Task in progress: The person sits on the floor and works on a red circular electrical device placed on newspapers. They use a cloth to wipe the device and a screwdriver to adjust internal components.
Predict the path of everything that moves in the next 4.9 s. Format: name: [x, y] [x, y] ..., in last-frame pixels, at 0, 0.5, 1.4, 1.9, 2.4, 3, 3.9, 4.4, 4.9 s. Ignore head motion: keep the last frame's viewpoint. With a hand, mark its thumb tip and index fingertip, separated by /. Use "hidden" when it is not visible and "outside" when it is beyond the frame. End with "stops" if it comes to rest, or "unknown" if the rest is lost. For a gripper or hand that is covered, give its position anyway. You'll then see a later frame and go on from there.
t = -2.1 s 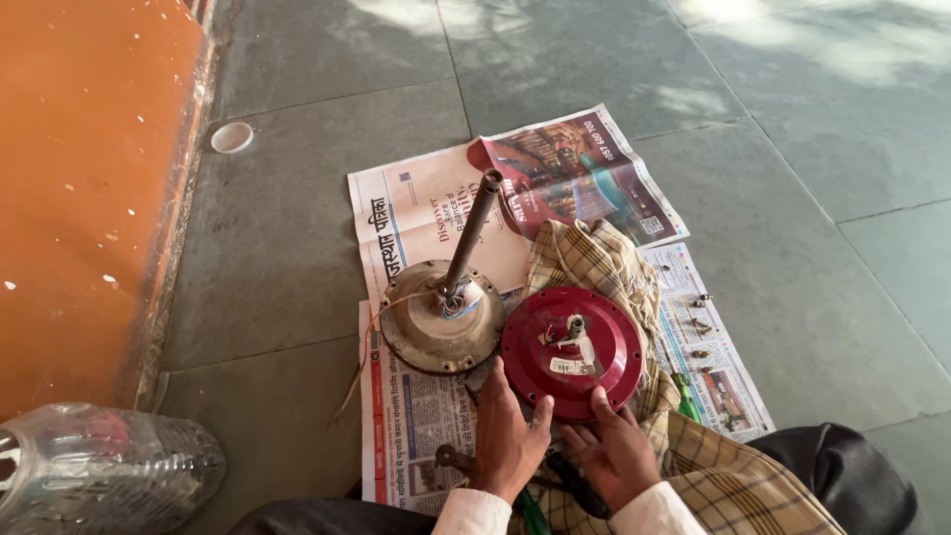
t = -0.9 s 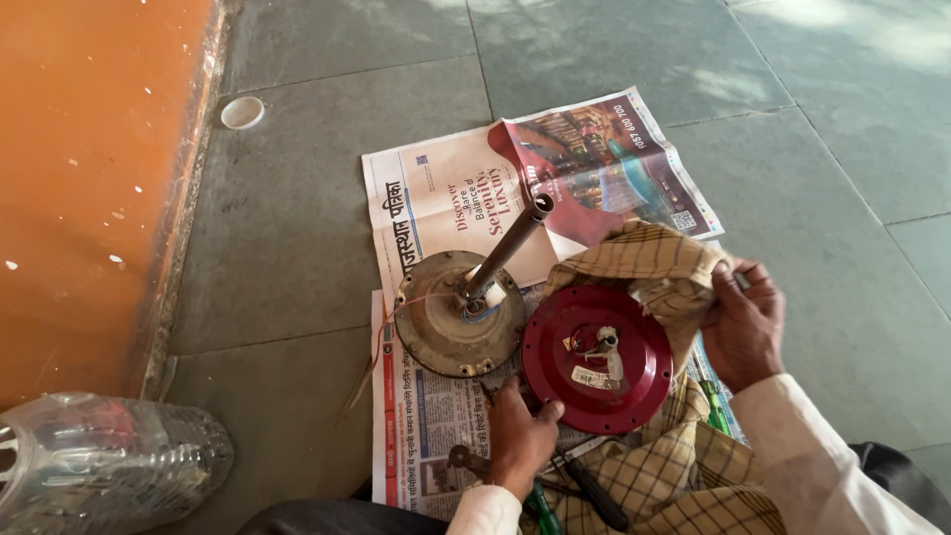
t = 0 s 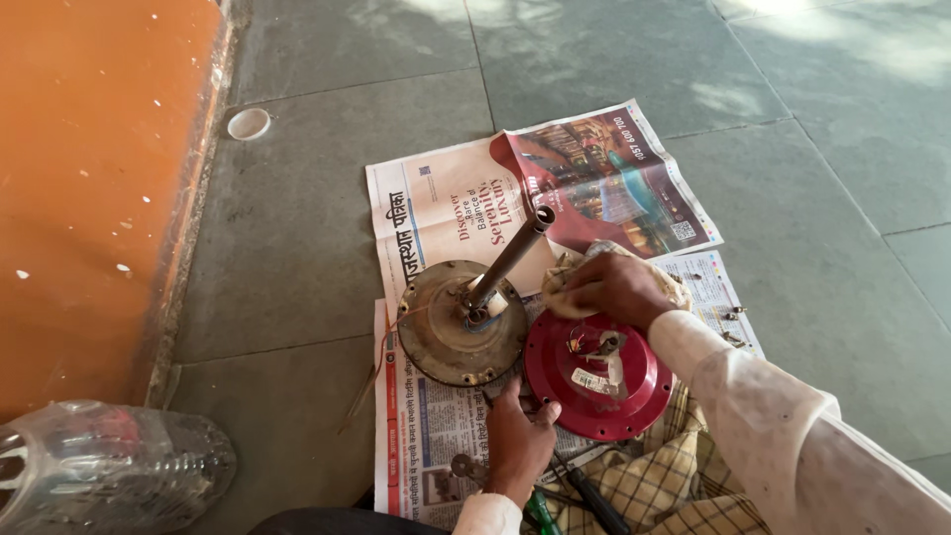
red round fan motor housing: [597, 367] [599, 372] [605, 379] [589, 369] [594, 381] [594, 397] [635, 393] stops
beige checked cloth: [602, 276] [600, 276] [655, 315] [650, 322] [627, 304] [614, 308] [622, 325] [631, 309] [630, 299]
left hand: [558, 405]/[519, 378] [558, 404]/[519, 376] [571, 413]/[523, 357] [580, 409]/[529, 359] [572, 421]/[529, 374] [570, 413]/[528, 359] [578, 384]/[590, 347] [584, 311]/[584, 296] [619, 329]/[603, 301]
right hand: [567, 302]/[564, 295] [576, 298]/[577, 287] [638, 367]/[655, 356] [616, 385]/[634, 376] [614, 330]/[605, 315] [597, 367]/[582, 353] [624, 359]/[636, 303] [639, 334]/[651, 300] [627, 303]/[631, 294]

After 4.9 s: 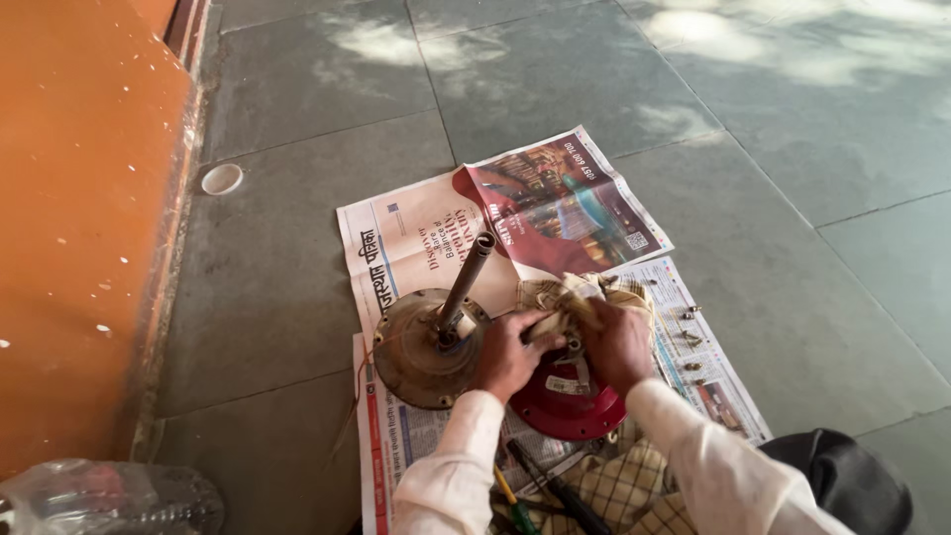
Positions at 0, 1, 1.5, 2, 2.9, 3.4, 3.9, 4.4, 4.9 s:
beige checked cloth: [587, 306] [617, 275] [580, 312] [582, 308] [584, 286] [595, 293] stops
small thin black screwdriver: [472, 426] [472, 426] [472, 426] [472, 426] [472, 426] [472, 426] [475, 421] [550, 428] [650, 355]
left hand: [575, 335]/[559, 310] [553, 299]/[563, 285] [553, 383]/[546, 331] [542, 373]/[552, 352] [513, 402]/[509, 372] [486, 443]/[475, 452] [529, 446]/[502, 441] [549, 436]/[532, 439] [578, 353]/[577, 323]
right hand: [584, 310]/[587, 302] [656, 269]/[639, 269] [613, 314]/[614, 312] [607, 314]/[598, 308] [632, 327]/[630, 295] [559, 494]/[565, 457] [570, 511]/[571, 472] [577, 456]/[582, 435] [657, 357]/[647, 355]

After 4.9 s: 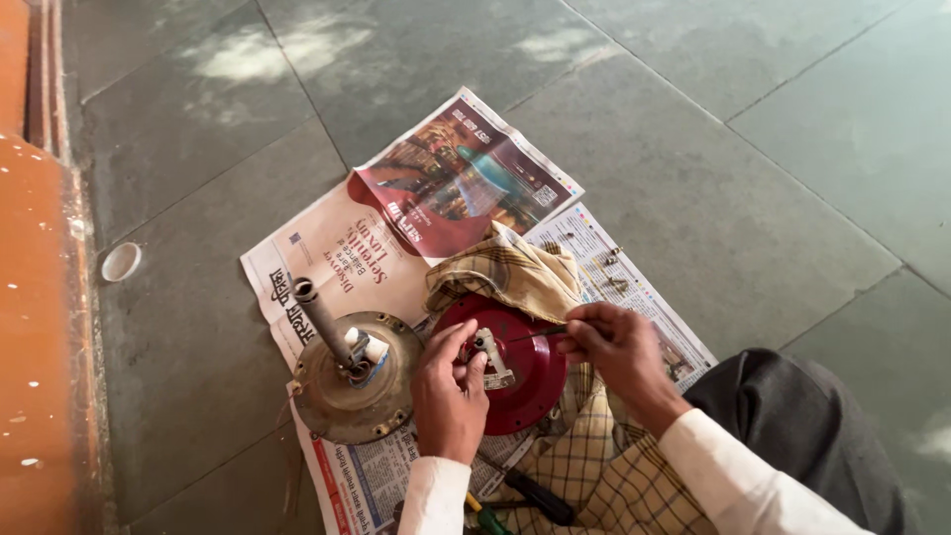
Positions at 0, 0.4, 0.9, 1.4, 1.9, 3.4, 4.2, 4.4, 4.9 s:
small thin black screwdriver: [556, 330] [550, 324] [547, 331] [538, 332] [521, 330] [493, 341] stops
left hand: [482, 351]/[473, 320] [478, 345]/[478, 325] [474, 347]/[479, 328] [480, 350]/[481, 327] [509, 365]/[478, 326] [503, 373]/[479, 331] stops
right hand: [575, 323]/[568, 322] [565, 319]/[559, 323] [567, 322]/[558, 329] [551, 328]/[549, 341] [536, 337]/[542, 343] [500, 346]/[507, 359] [509, 342]/[513, 354] [532, 344]/[521, 336] [514, 343]/[513, 347]

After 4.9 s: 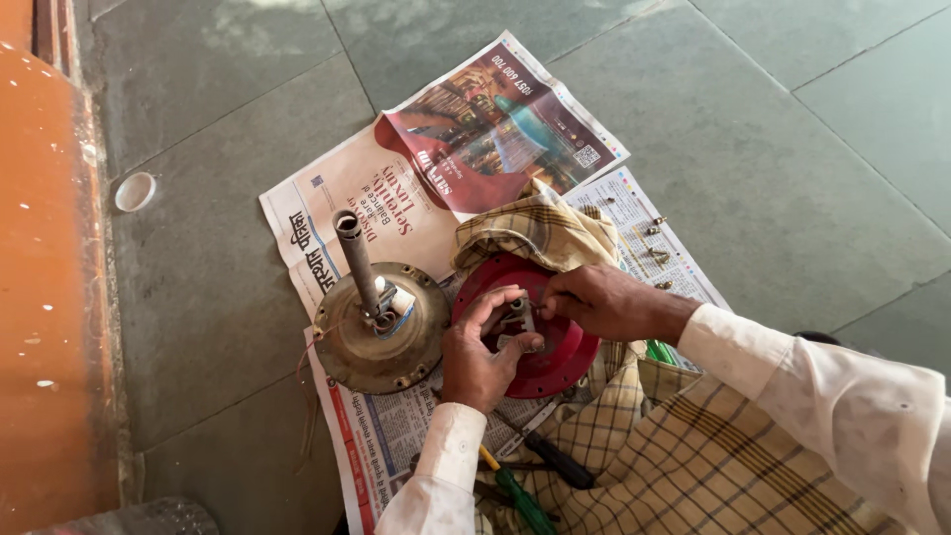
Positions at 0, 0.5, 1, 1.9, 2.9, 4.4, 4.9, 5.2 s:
small thin black screwdriver: [544, 305] [557, 303] [582, 300] [583, 300] [582, 300] [564, 298] stops
left hand: [542, 339]/[522, 292] [542, 312]/[536, 300] [534, 309]/[533, 306] [560, 328]/[543, 299] [538, 341]/[526, 270] [541, 343]/[525, 258] stops
right hand: [552, 307]/[550, 311] [558, 319]/[561, 298] [600, 300]/[599, 310] [586, 312]/[594, 297] [585, 312]/[593, 297] [561, 301]/[557, 297] stops

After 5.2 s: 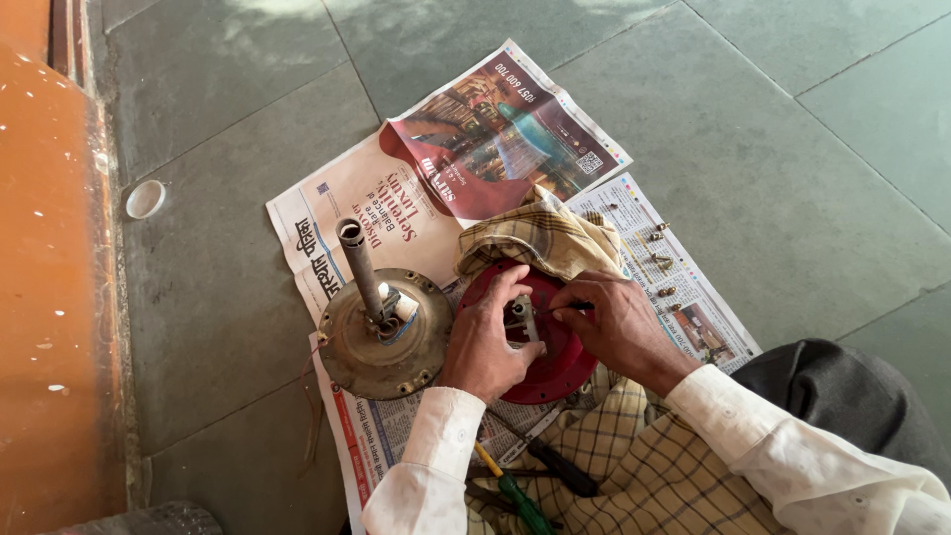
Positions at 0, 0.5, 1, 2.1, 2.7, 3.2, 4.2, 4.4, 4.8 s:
small thin black screwdriver: [566, 308] [565, 305] [561, 311] [564, 310] [563, 308] [562, 309] [564, 374] [561, 426] [553, 442]
off-white plastic ring bracket: [528, 318] [529, 317] [529, 319] [528, 318] [529, 316] [529, 316] [530, 378] [529, 444] [519, 457]
left hand: [544, 350]/[525, 266] [543, 349]/[513, 259] [545, 348]/[513, 263] [543, 349]/[512, 268] [545, 346]/[510, 270] [545, 346]/[514, 271] [544, 404]/[525, 340] [542, 482]/[516, 389] [539, 501]/[511, 407]
right hand: [561, 315]/[557, 304] [558, 307]/[561, 303] [559, 313]/[561, 307] [552, 317]/[550, 303] [554, 319]/[554, 305] [554, 315]/[553, 301] [556, 385]/[546, 363] [552, 443]/[546, 424] [547, 456]/[545, 437]

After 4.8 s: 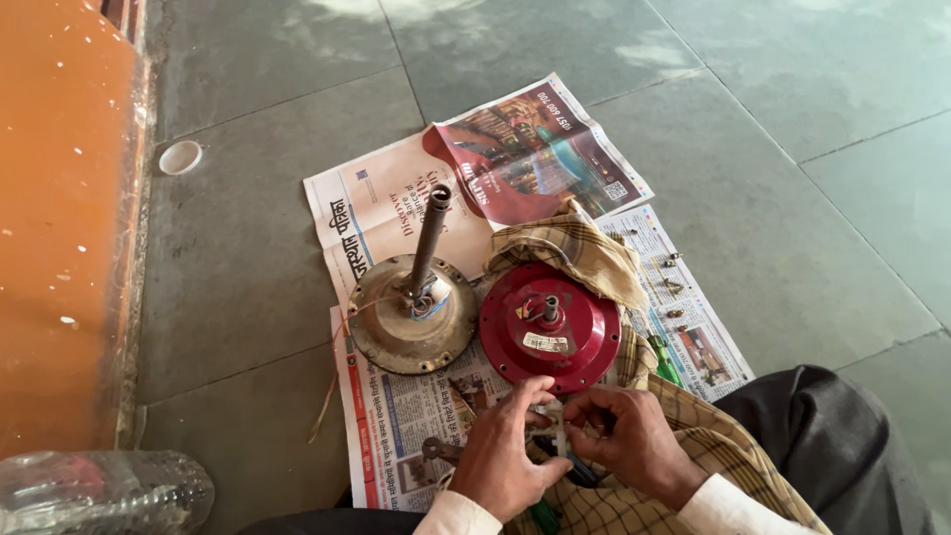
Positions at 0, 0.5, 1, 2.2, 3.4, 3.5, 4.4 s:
off-white plastic ring bracket: [554, 425] [511, 399] [496, 402] [653, 280] [622, 281] [622, 283] [639, 279]
left hand: [570, 466]/[550, 379] [530, 435]/[514, 364] [514, 433]/[495, 369] [561, 225]/[559, 233] [605, 319]/[598, 297] [612, 317]/[606, 300] [642, 309]/[634, 289]
right hand: [573, 433]/[572, 416] [580, 437]/[580, 400] [534, 438]/[522, 413] [683, 250]/[648, 239] [642, 275]/[617, 249] [637, 278]/[617, 254] [656, 283]/[634, 240]

